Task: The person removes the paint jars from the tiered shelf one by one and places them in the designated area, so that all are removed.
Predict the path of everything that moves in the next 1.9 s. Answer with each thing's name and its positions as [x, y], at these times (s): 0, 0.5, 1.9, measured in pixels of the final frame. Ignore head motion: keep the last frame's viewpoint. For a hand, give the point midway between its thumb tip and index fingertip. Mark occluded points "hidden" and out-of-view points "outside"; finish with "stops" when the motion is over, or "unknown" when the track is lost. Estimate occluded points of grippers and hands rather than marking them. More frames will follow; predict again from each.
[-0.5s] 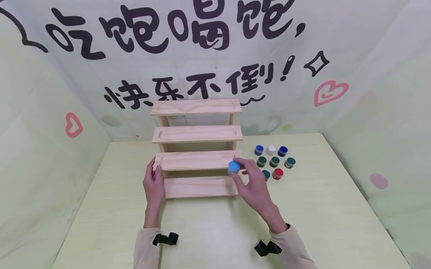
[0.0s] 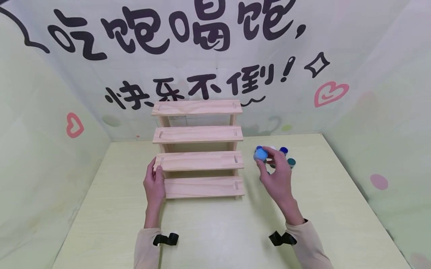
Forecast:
light blue paint jar: [261, 155] [284, 153] [295, 174]
right hand: [262, 155] [287, 152] [298, 173]

